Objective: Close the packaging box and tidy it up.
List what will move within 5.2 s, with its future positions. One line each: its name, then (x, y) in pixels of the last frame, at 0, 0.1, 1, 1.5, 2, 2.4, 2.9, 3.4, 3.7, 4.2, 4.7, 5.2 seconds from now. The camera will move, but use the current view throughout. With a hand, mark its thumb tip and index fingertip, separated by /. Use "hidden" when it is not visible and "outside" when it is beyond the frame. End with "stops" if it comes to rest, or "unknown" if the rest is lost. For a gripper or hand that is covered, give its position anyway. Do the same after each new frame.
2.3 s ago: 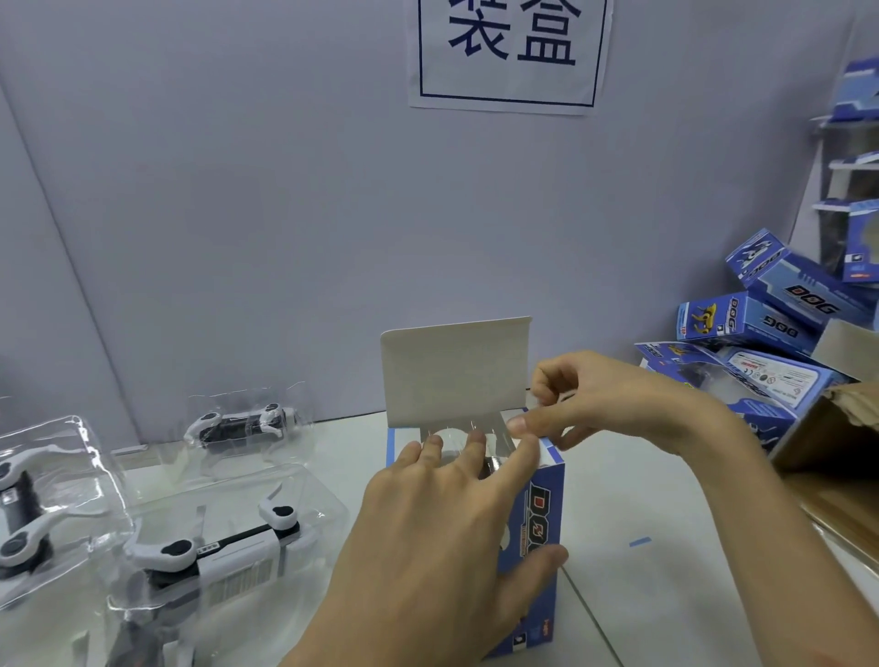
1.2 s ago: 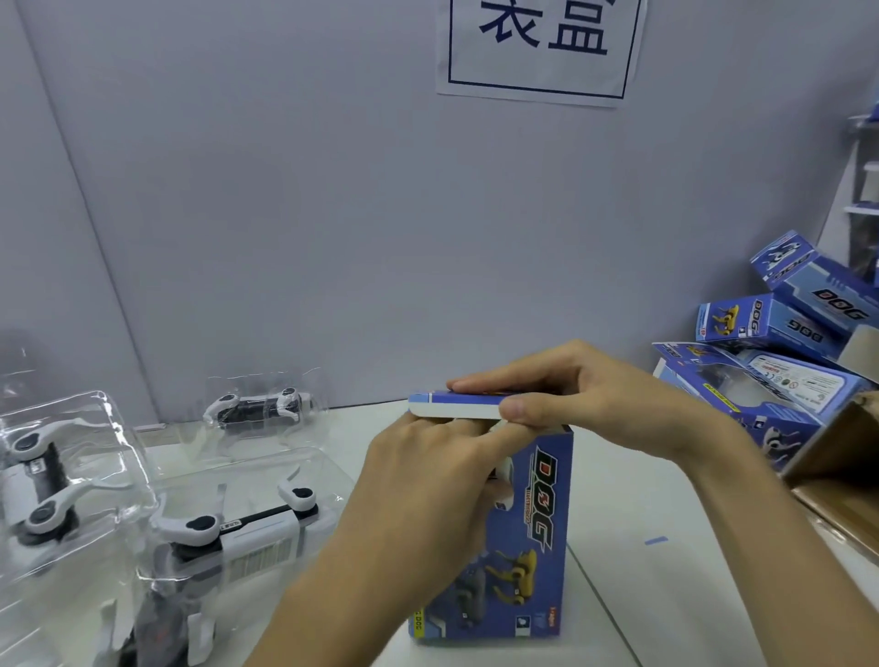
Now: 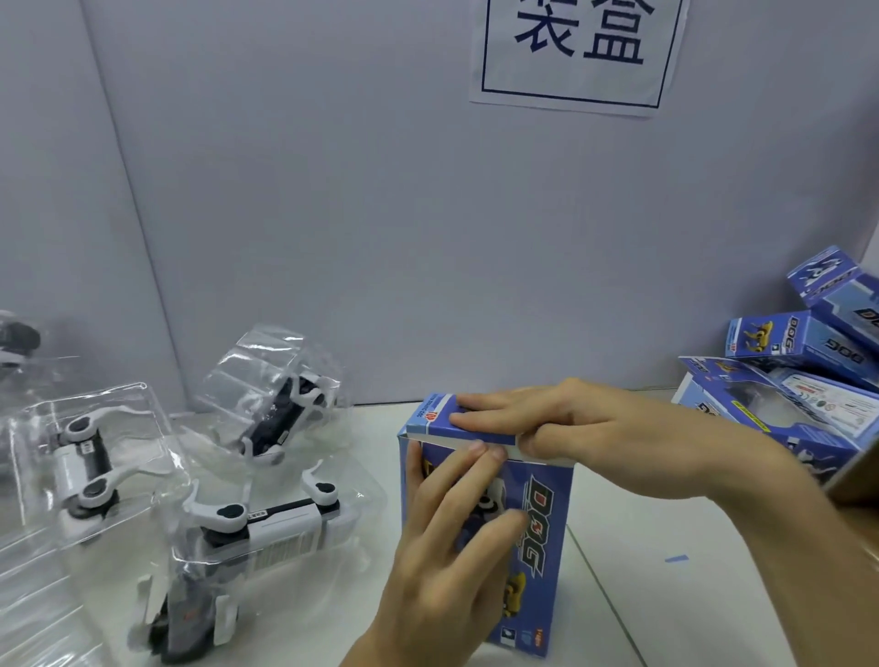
blue DOG toy box: (489, 529) (486, 531) (480, 523) (500, 521) (492, 524) (491, 522) (476, 531) (474, 527) (470, 526) (455, 515) (467, 504) (471, 527)
left hand: (509, 510)/(516, 512) (508, 507)/(514, 510) (534, 488)/(435, 390) (474, 445)/(447, 395) (462, 441)/(445, 394) (457, 436)/(452, 401) (560, 496)/(419, 382) (556, 508)/(421, 376) (562, 506)/(437, 377) (562, 504)/(416, 367) (538, 487)/(430, 372) (550, 501)/(488, 368)
right hand: (510, 434)/(447, 426) (502, 434)/(441, 423) (497, 428)/(448, 391) (526, 391)/(486, 381) (526, 360)/(487, 357) (514, 397)/(478, 375) (502, 403)/(476, 395) (507, 395)/(480, 380) (496, 405)/(478, 388) (512, 410)/(460, 392) (496, 411)/(486, 400) (535, 340)/(488, 335)

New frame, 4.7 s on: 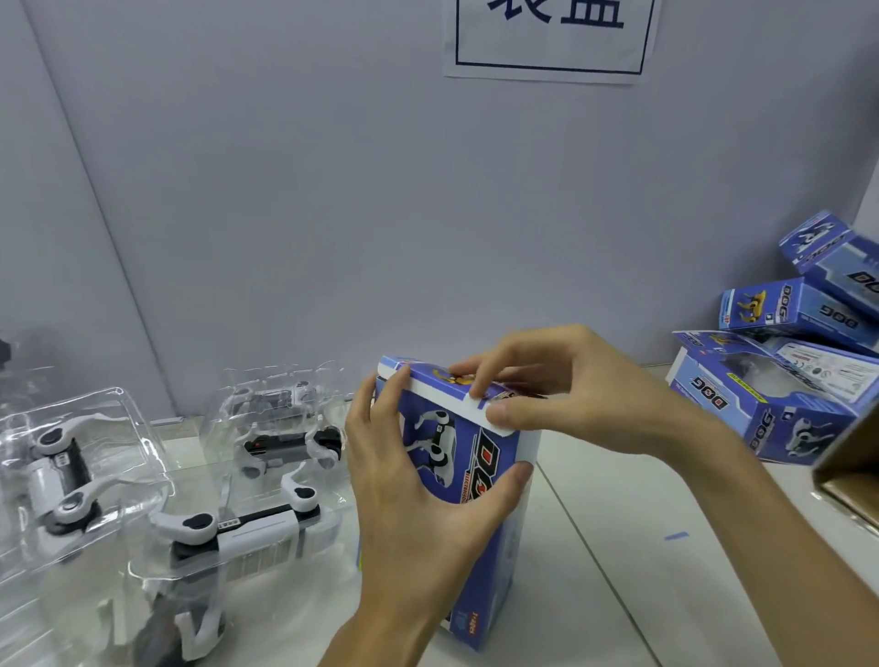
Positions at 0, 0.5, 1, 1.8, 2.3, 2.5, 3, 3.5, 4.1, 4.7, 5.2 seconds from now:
blue DOG toy box: (456, 498) (460, 521) (444, 518) (448, 498) (445, 501) (442, 501) (448, 502) (444, 502) (438, 493) (437, 476) (474, 488)
left hand: (530, 475)/(412, 361) (542, 489)/(473, 354) (534, 500)/(517, 416) (487, 444)/(484, 417) (462, 434)/(464, 414) (464, 440)/(467, 407) (459, 447)/(466, 424) (460, 447)/(463, 433) (455, 443)/(465, 425) (409, 414)/(396, 378) (462, 438)/(437, 393)
right hand: (482, 398)/(472, 387) (519, 321)/(470, 318) (465, 389)/(421, 366) (480, 401)/(414, 383) (476, 390)/(418, 387) (496, 405)/(442, 410) (509, 430)/(466, 410) (507, 438)/(466, 406) (493, 412)/(461, 401) (500, 400)/(468, 376) (470, 401)/(442, 387)

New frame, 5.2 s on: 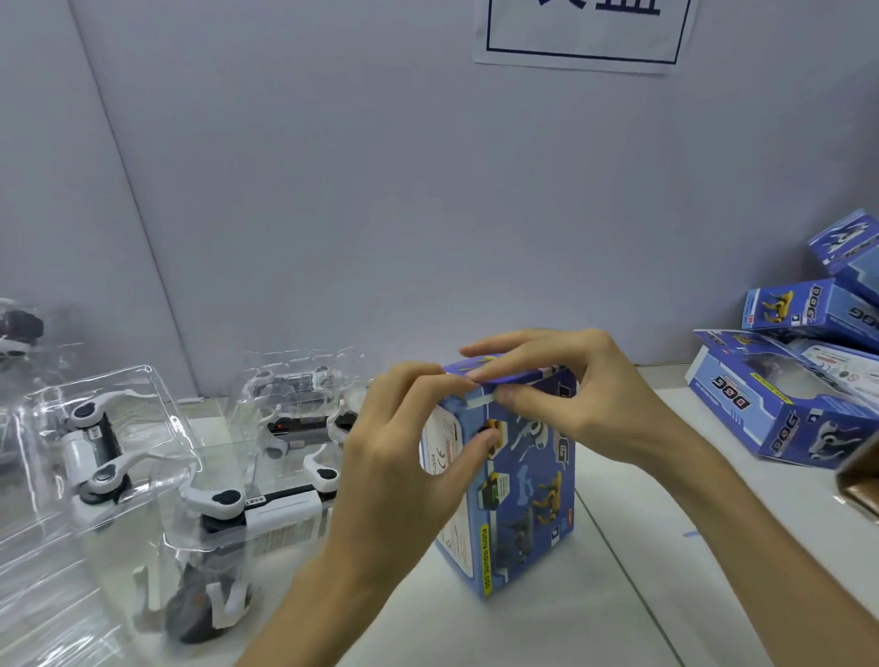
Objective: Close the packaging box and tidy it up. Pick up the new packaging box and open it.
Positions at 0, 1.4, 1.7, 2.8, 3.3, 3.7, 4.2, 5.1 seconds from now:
blue DOG toy box: (501, 474) (525, 475) (526, 455) outside hidden hidden hidden hidden
blue DOG toy box: (776, 399) (776, 399) (776, 399) (776, 399) (782, 382) (748, 383) (645, 272) (494, 376)
left hand: (490, 425)/(466, 380) (489, 440)/(486, 420) (510, 465)/(463, 342) (500, 464)/(501, 390) (505, 479)/(514, 409) (500, 474)/(515, 418) (526, 461)/(451, 346) (507, 441)/(433, 329)
right hand: (498, 390)/(471, 375) (549, 412)/(531, 369) (548, 413)/(563, 371) outside (731, 406)/(802, 385) (763, 400)/(775, 394) (713, 299)/(686, 286) (579, 313)/(557, 343)

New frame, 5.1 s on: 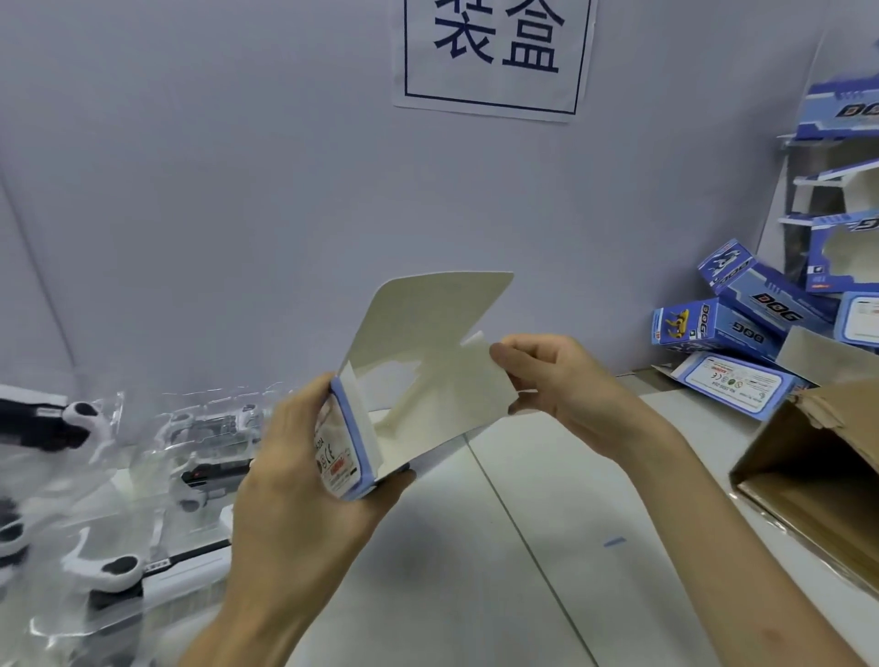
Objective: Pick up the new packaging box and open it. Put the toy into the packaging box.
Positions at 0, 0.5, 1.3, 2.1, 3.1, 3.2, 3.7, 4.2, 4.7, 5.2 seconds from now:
blue DOG toy box: (405, 413) (412, 451) (385, 459) (258, 347) (233, 339) (245, 348) (270, 342) (227, 364) (160, 367) (252, 383)
robot dog toy in clear plastic tray: (165, 571) (165, 571) (165, 571) (161, 585) (455, 526) (455, 526) (437, 512) (430, 498) (452, 433) (423, 416)
left hand: (421, 476)/(347, 368) (451, 493)/(367, 417) (410, 461)/(354, 387) (256, 345)/(163, 337) (241, 339)/(114, 325) (262, 353)/(136, 325) (300, 388)/(183, 310) (259, 411)/(185, 302) (219, 421)/(193, 333) (259, 449)/(270, 342)
right hand: (491, 344)/(475, 373) (467, 361)/(435, 379) (326, 411)/(319, 371) (335, 475)/(319, 487) (474, 440)/(447, 412) (451, 433)/(457, 423) (422, 526)/(456, 482) (414, 556)/(426, 467) (514, 478)/(448, 411) (471, 451)/(425, 387)

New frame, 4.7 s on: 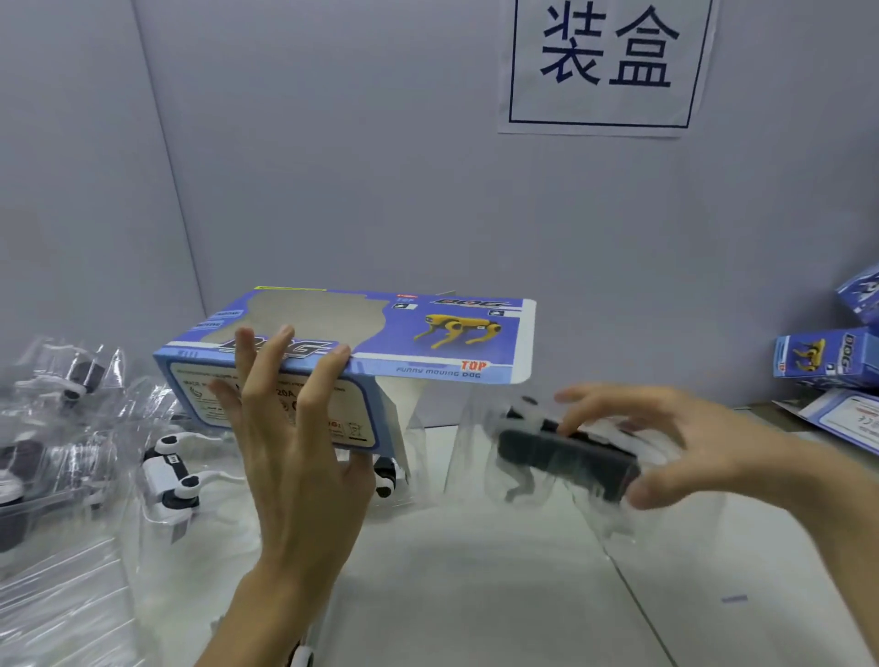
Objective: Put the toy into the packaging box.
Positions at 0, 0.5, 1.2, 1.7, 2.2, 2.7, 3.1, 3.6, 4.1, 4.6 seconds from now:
blue DOG toy box: (295, 371) (366, 391) (378, 407) (455, 380) (529, 528) (537, 562) (538, 567) (539, 571) (543, 566) (538, 561)
robot dog toy in clear plastic tray: (566, 457) (544, 438) (518, 443) (502, 361) (523, 448) (530, 479) stops
left hand: (343, 423)/(336, 345) (374, 453)/(394, 355) (387, 462)/(407, 350) (478, 445)/(411, 327) (535, 530)/(468, 474) (535, 564)/(490, 480) (465, 499)/(427, 466) (495, 472)/(479, 464) (517, 499)/(517, 472) (502, 493)/(546, 463)
right hand: (632, 511)/(555, 434) (587, 477)/(536, 408) (619, 495)/(534, 390) (580, 325)/(587, 295) (586, 342)/(559, 346) (554, 422)/(517, 443) (543, 431)/(494, 429) (545, 438)/(491, 434) (582, 393)/(602, 377) (587, 408)/(546, 397)

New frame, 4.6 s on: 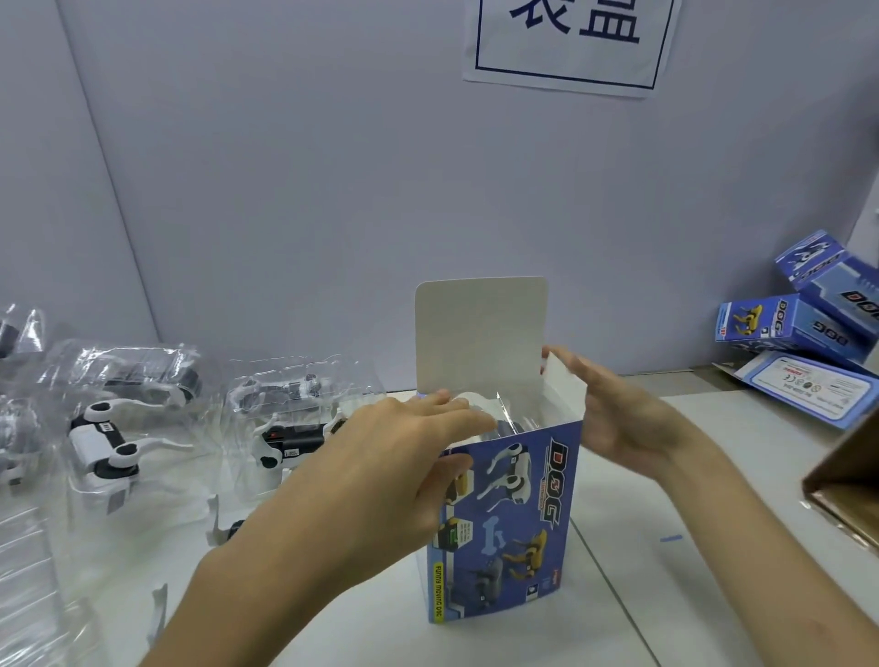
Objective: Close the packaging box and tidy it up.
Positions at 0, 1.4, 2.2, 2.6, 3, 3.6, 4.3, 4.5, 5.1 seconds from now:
left hand: (463, 447)/(507, 416) (589, 566)/(608, 436) (583, 561)/(572, 490) (540, 503)/(582, 429) (513, 479)/(539, 436) (519, 499)/(528, 484) (544, 499)/(535, 419) (544, 491)/(533, 430) (547, 494)/(555, 441)
right hand: (549, 362)/(508, 355) (511, 312)/(481, 335) (470, 341)/(506, 359) (500, 338)/(484, 343) (502, 407)/(455, 378) (501, 428)/(438, 417) (523, 405)/(472, 379) (519, 404)/(472, 397) (548, 357)/(481, 408)

